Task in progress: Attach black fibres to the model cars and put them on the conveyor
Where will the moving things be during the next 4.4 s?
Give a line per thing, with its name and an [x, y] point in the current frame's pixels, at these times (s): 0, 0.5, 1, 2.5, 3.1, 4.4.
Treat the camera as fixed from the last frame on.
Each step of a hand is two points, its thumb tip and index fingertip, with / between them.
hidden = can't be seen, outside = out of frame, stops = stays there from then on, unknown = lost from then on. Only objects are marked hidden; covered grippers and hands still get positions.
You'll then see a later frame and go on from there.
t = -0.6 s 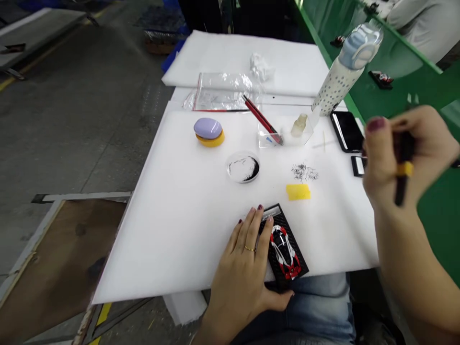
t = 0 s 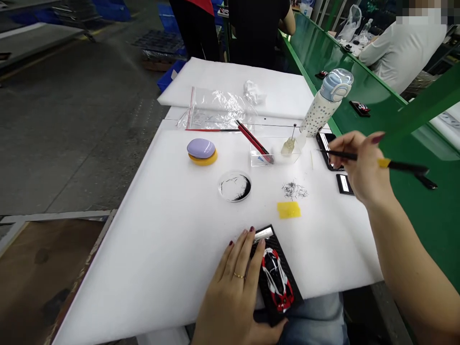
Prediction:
black tweezers with yellow band: [381, 163] [327, 171] [322, 171] [337, 211] [334, 256] [326, 254]
left hand: [282, 305]/[263, 242] [260, 277]/[263, 241] [253, 269]/[264, 242] [262, 280]/[265, 241] [264, 266]/[265, 235] [259, 259]/[267, 237]
right hand: [364, 129]/[326, 148] [302, 177]/[311, 181] [298, 179]/[308, 183] [303, 211]/[314, 213] [312, 253]/[318, 261] [305, 254]/[312, 260]

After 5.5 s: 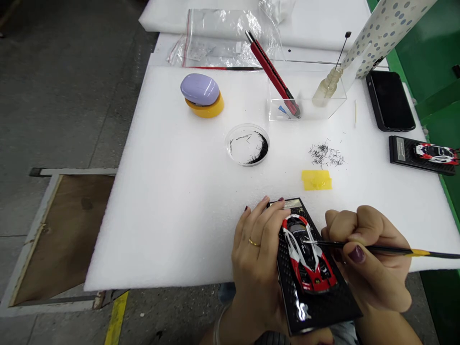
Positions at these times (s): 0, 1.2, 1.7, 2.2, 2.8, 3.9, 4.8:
black tweezers with yellow band: [388, 251] outside outside outside [339, 82] [455, 283] [437, 137]
red and white model car on black base: [309, 257] outside outside outside outside hidden hidden
red and white model car on black base: outside outside outside hidden [296, 242] [298, 244] [301, 267]
thin glue needle with dark ball tip: [343, 49] [343, 49] [343, 49] [343, 49] hidden [349, 242] [354, 57]
left hand: [278, 231]/[289, 212] [321, 243]/[285, 204] unknown
right hand: [350, 245]/[360, 252] outside outside outside [334, 60]/[348, 66] [396, 206]/[407, 238] [391, 109]/[371, 119]

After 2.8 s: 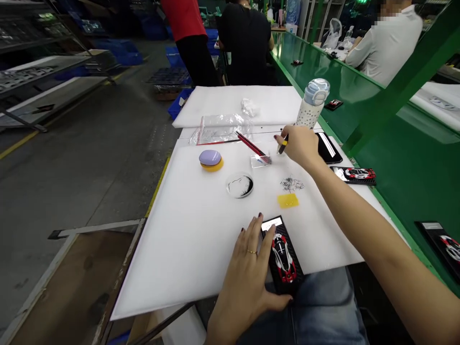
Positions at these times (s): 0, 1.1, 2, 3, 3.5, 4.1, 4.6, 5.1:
black tweezers with yellow band: [284, 144] [343, 232] [326, 166] [323, 164] [326, 197] [328, 219] [323, 226] [319, 226]
red and white model car on black base: [283, 253] [278, 249] [281, 243] [280, 238] [282, 247] [281, 235] [278, 232] [277, 232]
thin glue needle with dark ball tip: hidden [305, 231] [285, 135] stops
left hand: [285, 295]/[275, 226] [288, 287]/[275, 229] [270, 251]/[277, 228] [273, 242]/[280, 235] [271, 245]/[278, 234] [272, 239]/[279, 229] stops
right hand: [279, 135]/[285, 138] [314, 201]/[327, 218] [303, 156]/[303, 160] [299, 172]/[310, 174] [302, 200]/[309, 203] [311, 224]/[320, 225] [305, 234]/[315, 233] [303, 234]/[313, 235]

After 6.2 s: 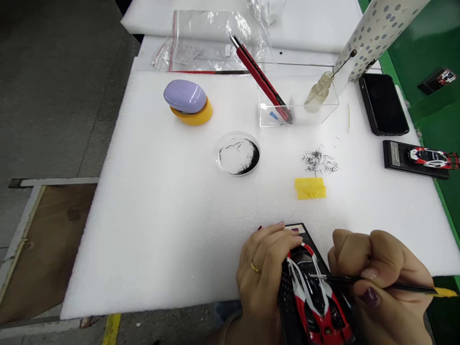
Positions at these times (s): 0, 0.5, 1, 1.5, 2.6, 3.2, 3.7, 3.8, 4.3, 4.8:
black tweezers with yellow band: [402, 287] [402, 289] [401, 290] outside outside outside [358, 92] [427, 79] outside [459, 261]
red and white model car on black base: [316, 292] [316, 291] [315, 291] [395, 344] hidden hidden hidden hidden hidden hidden
red and white model car on black base: [423, 158] [423, 158] [423, 158] [423, 158] [429, 162] [329, 294] [312, 298] [312, 294] [311, 299] [311, 298]
thin glue needle with dark ball tip: [344, 63] [344, 63] [344, 63] [344, 63] [344, 63] [344, 63] [338, 68] [340, 91] [351, 249] [349, 246]
left hand: [286, 259]/[299, 242] [286, 260]/[299, 242] [287, 258]/[299, 241] [386, 334]/[321, 251] [286, 267]/[272, 238] [326, 320]/[309, 266] [303, 317]/[290, 250] [284, 286]/[291, 251] [274, 274]/[292, 251] [270, 270]/[290, 251]
right hand: [354, 286]/[375, 291] [354, 288]/[375, 293] [361, 294]/[379, 296] [397, 315]/[400, 306] [451, 166]/outside [340, 338]/outside [351, 52]/[345, 66] [429, 1]/[400, 46] [367, 204]/[393, 231] [364, 203]/[385, 231]

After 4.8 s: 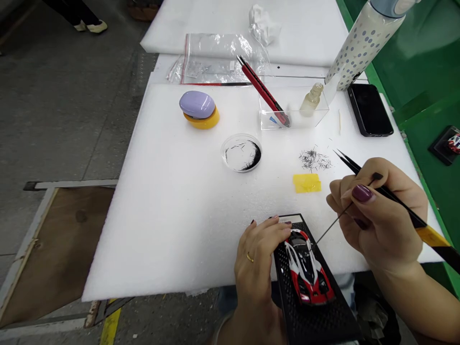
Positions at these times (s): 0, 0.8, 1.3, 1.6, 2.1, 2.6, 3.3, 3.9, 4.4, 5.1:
black tweezers with yellow band: [410, 217] outside [390, 77] [408, 135] [363, 123] [374, 128] [401, 175] [386, 152] [399, 171] [376, 188]
red and white model car on black base: [308, 271] [309, 272] [308, 270] [305, 271] [304, 271] [304, 271] [300, 273] [296, 276] [299, 277] [302, 274]
thin glue needle with dark ball tip: [336, 220] [345, 205] [319, 74] stops
left hand: [272, 249]/[289, 234] [279, 253]/[290, 235] [284, 257]/[290, 237] [282, 258]/[290, 237] [285, 261]/[290, 238] [283, 255]/[290, 238] [273, 253]/[288, 237] [268, 256]/[282, 238] [271, 254]/[284, 240] [274, 247]/[289, 239]
right hand: [344, 182]/[362, 204] [390, 160]/[399, 183] [360, 36]/[353, 69] [350, 132]/[349, 130] [323, 140]/[339, 141] [327, 140]/[344, 144] [344, 170]/[366, 182] [341, 160]/[360, 164] [347, 171]/[363, 177] [326, 190]/[351, 193]

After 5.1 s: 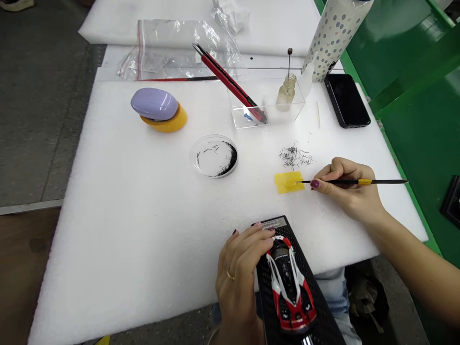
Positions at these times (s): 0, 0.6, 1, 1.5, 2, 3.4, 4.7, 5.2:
black tweezers with yellow band: [356, 182] [373, 254] [361, 254] [359, 255] [359, 257] [412, 264] outside outside
red and white model car on black base: [287, 283] [291, 277] [291, 277] [293, 278] [293, 278] [344, 249] outside outside
red and white model car on black base: [452, 201] [452, 201] [452, 201] [452, 201] [452, 201] [452, 201] outside hidden
left hand: [257, 256]/[272, 246] [267, 253]/[274, 240] [264, 252]/[275, 241] [266, 254]/[273, 241] [266, 255]/[273, 242] [366, 294]/[309, 229] unknown
right hand: [306, 189]/[333, 188] [332, 256]/[347, 255] [320, 260]/[341, 261] [316, 257]/[340, 262] [317, 259]/[341, 263] [355, 247]/[372, 239] outside [369, 324]/outside

